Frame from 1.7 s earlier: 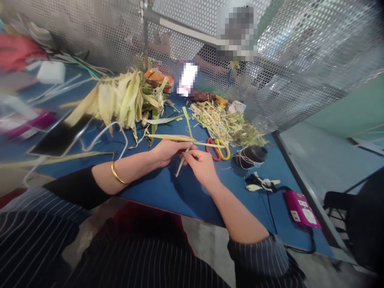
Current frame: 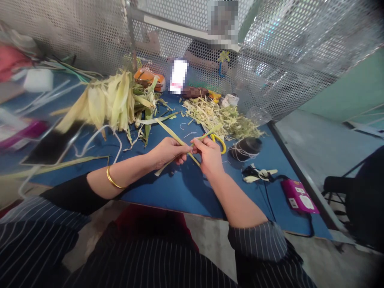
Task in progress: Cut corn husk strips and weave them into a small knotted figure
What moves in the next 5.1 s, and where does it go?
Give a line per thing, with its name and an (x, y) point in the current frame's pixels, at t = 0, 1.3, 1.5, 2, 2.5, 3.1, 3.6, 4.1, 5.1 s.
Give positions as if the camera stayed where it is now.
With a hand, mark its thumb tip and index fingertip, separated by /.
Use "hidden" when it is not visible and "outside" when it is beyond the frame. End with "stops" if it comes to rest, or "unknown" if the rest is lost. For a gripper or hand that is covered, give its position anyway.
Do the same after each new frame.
woven corn husk strips: (189, 150) (190, 158) (191, 157) (190, 157) (191, 153) (181, 140) (179, 136) (182, 133) (188, 139)
left hand: (192, 149)/(190, 155) (194, 156)/(190, 163) (197, 159)/(189, 167) (194, 157)/(193, 162) (194, 154)/(193, 159) (186, 138)/(183, 142) (185, 136)/(181, 144) (186, 135)/(187, 133) (189, 143)/(191, 137)
right hand: (194, 139)/(194, 144) (185, 147)/(186, 151) (185, 145)/(189, 150) (188, 143)/(188, 147) (194, 138)/(192, 145) (188, 147)/(190, 154) (185, 153)/(180, 135) (190, 144)/(190, 150) (196, 136)/(194, 142)

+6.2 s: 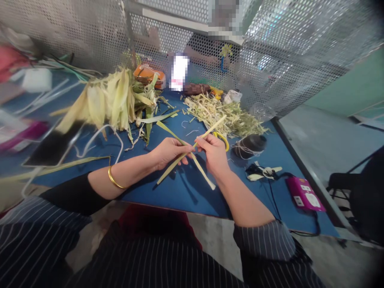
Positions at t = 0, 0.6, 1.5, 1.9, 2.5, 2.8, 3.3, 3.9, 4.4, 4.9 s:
woven corn husk strips: (190, 149) (182, 140) (183, 137) (181, 134) (186, 149) (190, 170) (180, 141) (176, 134) (184, 140) (187, 145)
left hand: (196, 148)/(196, 153) (186, 138)/(184, 138) (185, 137)/(185, 134) (183, 132)/(184, 134) (192, 145)/(190, 149) (203, 168)/(197, 174) (181, 132)/(185, 138) (177, 128)/(181, 132) (187, 133)/(191, 139) (191, 140)/(192, 144)
right hand: (196, 138)/(197, 143) (189, 147)/(190, 153) (179, 151)/(181, 158) (184, 148)/(189, 147) (200, 139)/(198, 140) (190, 141)/(191, 148) (190, 148)/(185, 147) (182, 153)/(179, 150) (195, 140)/(194, 141) (194, 141)/(194, 143)

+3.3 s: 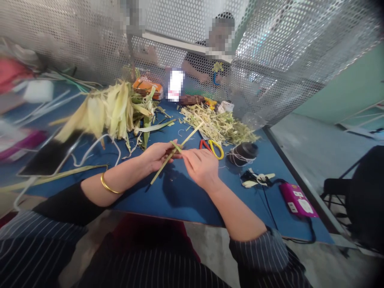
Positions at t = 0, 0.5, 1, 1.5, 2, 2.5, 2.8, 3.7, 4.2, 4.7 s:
left hand: (178, 140)/(182, 146) (174, 137)/(177, 140) (184, 142)/(187, 147) (188, 149)/(188, 152) (182, 148)/(185, 148) (180, 147)/(183, 147) (184, 147)/(185, 147) (184, 148)/(184, 147) (182, 148)/(182, 147) (179, 151)/(179, 151)
right hand: (186, 156)/(181, 155) (179, 161)/(176, 158) (191, 148)/(190, 149) (190, 149)/(190, 151) (191, 148)/(190, 146) (184, 156)/(179, 160) (189, 152)/(188, 155) (189, 150)/(188, 150) (187, 156)/(179, 155) (185, 161)/(176, 160)

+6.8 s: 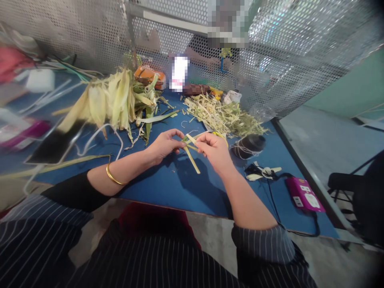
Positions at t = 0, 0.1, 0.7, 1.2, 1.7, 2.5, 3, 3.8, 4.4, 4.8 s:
woven corn husk strips: (185, 143) (185, 143) (186, 143) (187, 144) (189, 151) (197, 166) (195, 155) (182, 136) (186, 134) (182, 135)
left hand: (187, 146)/(183, 140) (187, 145)/(183, 140) (188, 146)/(185, 141) (189, 146)/(185, 143) (189, 154)/(195, 153) (198, 171)/(197, 176) (201, 159)/(196, 164) (188, 135)/(188, 139) (191, 138)/(190, 140) (185, 136)/(185, 136)
right hand: (196, 143)/(198, 146) (196, 145)/(198, 148) (197, 146)/(198, 148) (195, 144)/(196, 148) (194, 143)/(196, 143) (201, 135)/(202, 140) (206, 129)/(207, 128) (214, 131)/(212, 134) (185, 145)/(186, 155) (177, 155)/(182, 164)

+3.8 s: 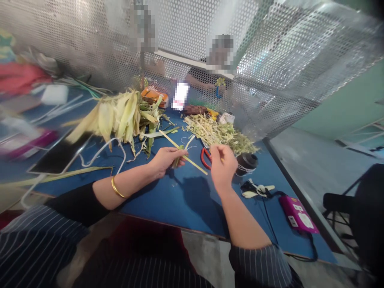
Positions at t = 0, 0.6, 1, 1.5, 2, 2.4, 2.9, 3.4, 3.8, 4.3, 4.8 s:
woven corn husk strips: (182, 151) (186, 150) (183, 151) (185, 152) (186, 159) (192, 170) (186, 156) (188, 165) (185, 154) (186, 157) (187, 153)
left hand: (188, 151)/(188, 155) (190, 154)/(190, 156) (185, 152)/(185, 152) (188, 153)/(187, 154) (190, 161)/(189, 165) (195, 172)/(189, 179) (190, 153)/(191, 158) (195, 164)/(192, 170) (187, 148)/(186, 157) (190, 157)/(187, 161) (188, 153)/(190, 156)
right hand: (212, 149)/(209, 151) (185, 160)/(186, 169) (177, 170)/(182, 179) (192, 157)/(192, 160) (199, 154)/(195, 159) (191, 156)/(196, 164) (213, 144)/(209, 149) (192, 154)/(193, 160) (192, 160)/(193, 153) (197, 153)/(194, 157) (199, 151)/(196, 154)

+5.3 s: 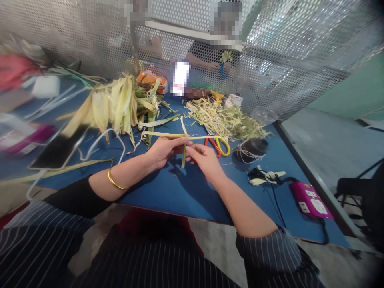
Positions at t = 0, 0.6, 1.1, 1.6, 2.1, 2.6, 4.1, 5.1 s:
woven corn husk strips: (187, 139) (187, 142) (186, 141) (184, 142) (193, 163) (192, 148) (185, 139) (189, 149)
left hand: (188, 139)/(190, 140) (189, 139)/(191, 140) (187, 135)/(189, 139) (190, 142)/(188, 146) (198, 167)/(191, 174) (194, 141)/(197, 149) (188, 140)/(189, 138) (193, 148)/(190, 153)
right hand: (187, 147)/(187, 152) (184, 149)/(184, 159) (190, 149)/(190, 148) (192, 149)/(192, 152) (189, 149)/(195, 158) (210, 133)/(203, 142) (191, 149)/(192, 145) (192, 144)/(193, 148)

